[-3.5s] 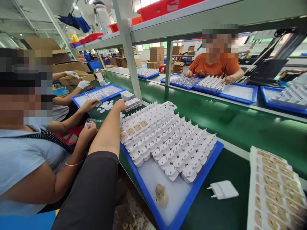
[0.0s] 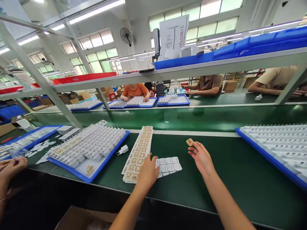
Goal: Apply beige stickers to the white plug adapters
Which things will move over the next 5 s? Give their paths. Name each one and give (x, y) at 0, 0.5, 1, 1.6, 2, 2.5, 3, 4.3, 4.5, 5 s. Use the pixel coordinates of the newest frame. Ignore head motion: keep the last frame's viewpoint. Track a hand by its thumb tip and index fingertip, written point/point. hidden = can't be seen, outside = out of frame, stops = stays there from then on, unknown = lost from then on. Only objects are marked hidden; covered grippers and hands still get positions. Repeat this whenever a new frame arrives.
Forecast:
beige sticker: (190, 142) (174, 133) (178, 144) (179, 145) (174, 149) (177, 154) (178, 152) (179, 147) (176, 150) (175, 150)
white plug adapter: hidden hidden hidden hidden (144, 141) (172, 147) (174, 148) (173, 151) stops
right hand: (192, 142)/(194, 143) (174, 131)/(178, 132) (178, 142)/(182, 141) (180, 143)/(182, 144) (177, 147)/(177, 149) (180, 150)/(180, 152) (179, 147)/(180, 150) (181, 145)/(182, 146) (179, 148)/(180, 149) (178, 148)/(179, 149)

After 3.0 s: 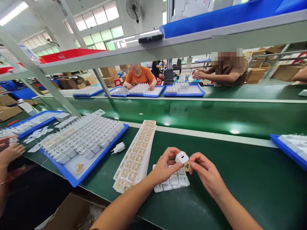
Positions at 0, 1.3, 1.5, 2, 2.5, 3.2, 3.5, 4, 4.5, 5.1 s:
beige sticker: (187, 166) (189, 158) (184, 162) (182, 163) (182, 162) (182, 164) (182, 165) (181, 160) (184, 158) (182, 164)
white plug adapter: (181, 158) (179, 161) (178, 161) (179, 162) (178, 162) (179, 163) (181, 165) (180, 160) (183, 158) (180, 162)
left hand: (184, 165)/(179, 153) (183, 168)/(181, 156) (183, 168)/(179, 156) (183, 169)/(180, 157) (184, 169)/(180, 157) (184, 169)/(181, 158) (184, 168)/(180, 159) (181, 166)/(180, 156) (182, 156)/(185, 151) (181, 156)/(187, 154)
right hand: (189, 160)/(189, 162) (192, 156)/(193, 158) (188, 160)/(189, 160) (187, 160)/(188, 161) (186, 160)/(187, 161) (185, 161)/(187, 162) (187, 161)/(189, 158) (180, 163)/(177, 153) (182, 162)/(177, 153) (184, 160)/(179, 154)

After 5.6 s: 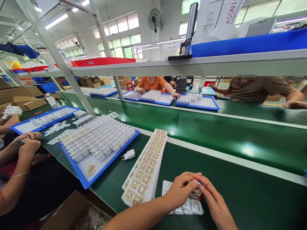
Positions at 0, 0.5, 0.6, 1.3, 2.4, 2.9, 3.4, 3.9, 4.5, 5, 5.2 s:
beige sticker: (197, 190) (201, 189) (201, 183) (201, 192) (200, 193) (172, 180) (150, 170) (131, 162) stops
white plug adapter: (196, 189) (199, 188) (199, 183) (200, 189) (198, 192) (190, 183) (93, 188) (89, 205) (113, 194) (121, 199) (136, 190)
white plug adapter: (129, 155) (129, 155) (129, 155) (129, 155) (129, 155) (129, 155) (131, 151) (133, 147) (136, 152) stops
left hand: (198, 182)/(205, 183) (200, 186)/(204, 179) (200, 189)/(202, 176) (201, 195)/(204, 180) (206, 204)/(200, 186) (191, 182)/(193, 174) (88, 188)/(116, 166) (82, 205)/(96, 195) (115, 199)/(117, 188) (125, 205)/(124, 191) (142, 197)/(137, 181)
right hand: (201, 186)/(193, 177) (201, 184)/(195, 175) (202, 186)/(197, 178) (204, 187)/(202, 185) (208, 189)/(204, 188) (197, 174)/(198, 169) unknown

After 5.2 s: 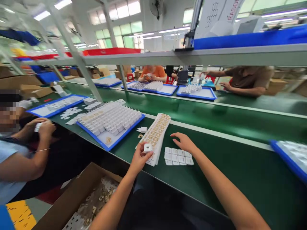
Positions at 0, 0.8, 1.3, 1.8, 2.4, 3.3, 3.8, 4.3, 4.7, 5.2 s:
white plug adapter: (148, 148) (170, 136) (171, 138) (174, 143) (176, 146) (178, 146) (175, 143) (177, 143) (179, 144) (179, 141)
white label sheet: hidden (188, 145) (192, 143) (191, 143) (192, 145) (192, 147) (190, 144) (194, 141) (199, 139) (199, 139)
left hand: (153, 151)/(148, 144) (172, 138)/(173, 133) (178, 138)/(177, 138) (182, 144)/(180, 144) (184, 147)/(182, 147) (184, 149)/(183, 148) (180, 143)/(180, 143) (186, 141)/(185, 145) (185, 142)/(184, 146) (183, 144)/(180, 134)
right hand: (174, 140)/(170, 137) (188, 146)/(188, 146) (193, 144)/(190, 142) (189, 145)/(186, 140) (186, 148)/(183, 142) (196, 139)/(191, 142) (193, 142)/(190, 141) (188, 147)/(184, 141) (187, 148)/(185, 140) (185, 148)/(184, 143)

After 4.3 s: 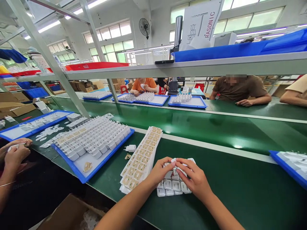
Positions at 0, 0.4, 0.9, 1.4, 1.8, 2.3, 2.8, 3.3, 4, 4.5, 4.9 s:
white plug adapter: (167, 165) (169, 166) (169, 161) (171, 163) (171, 158) (173, 160) (175, 166) stops
white label sheet: (185, 165) (191, 163) stops
left hand: (177, 163)/(176, 167) (176, 164)/(176, 168) (174, 166)/(170, 152) (176, 169)/(168, 157) (173, 163)/(168, 153) (176, 166)/(173, 156) (176, 172)/(176, 159) stops

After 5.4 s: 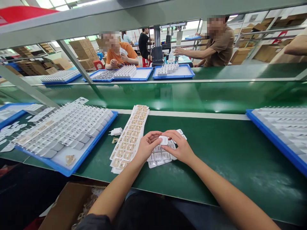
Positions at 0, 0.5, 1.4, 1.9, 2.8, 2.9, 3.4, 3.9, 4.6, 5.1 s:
white plug adapter: (163, 141) (164, 144) (166, 140) (166, 144) (167, 146) (167, 146) (168, 148) (166, 143) stops
small white square label: (164, 141) (165, 142) (167, 139) (167, 144) (168, 145) (168, 145) (169, 147) (166, 141) (168, 143) (168, 143)
left hand: (163, 138)/(162, 133) (166, 139)/(168, 139) (163, 137)/(166, 135) (165, 138)/(171, 140) (165, 139)/(170, 141) (166, 141)/(170, 142) (166, 141)/(169, 143) (168, 144)/(169, 140) (174, 149)/(172, 139) (173, 149)/(173, 138)
right hand: (163, 145)/(161, 135) (163, 147)/(162, 138) (164, 143)/(161, 133) (164, 146)/(160, 140) (166, 144)/(161, 141) (166, 145)/(161, 141) (166, 146)/(160, 141) (168, 141)/(162, 140) (168, 140)/(165, 139) (169, 141)/(165, 140)

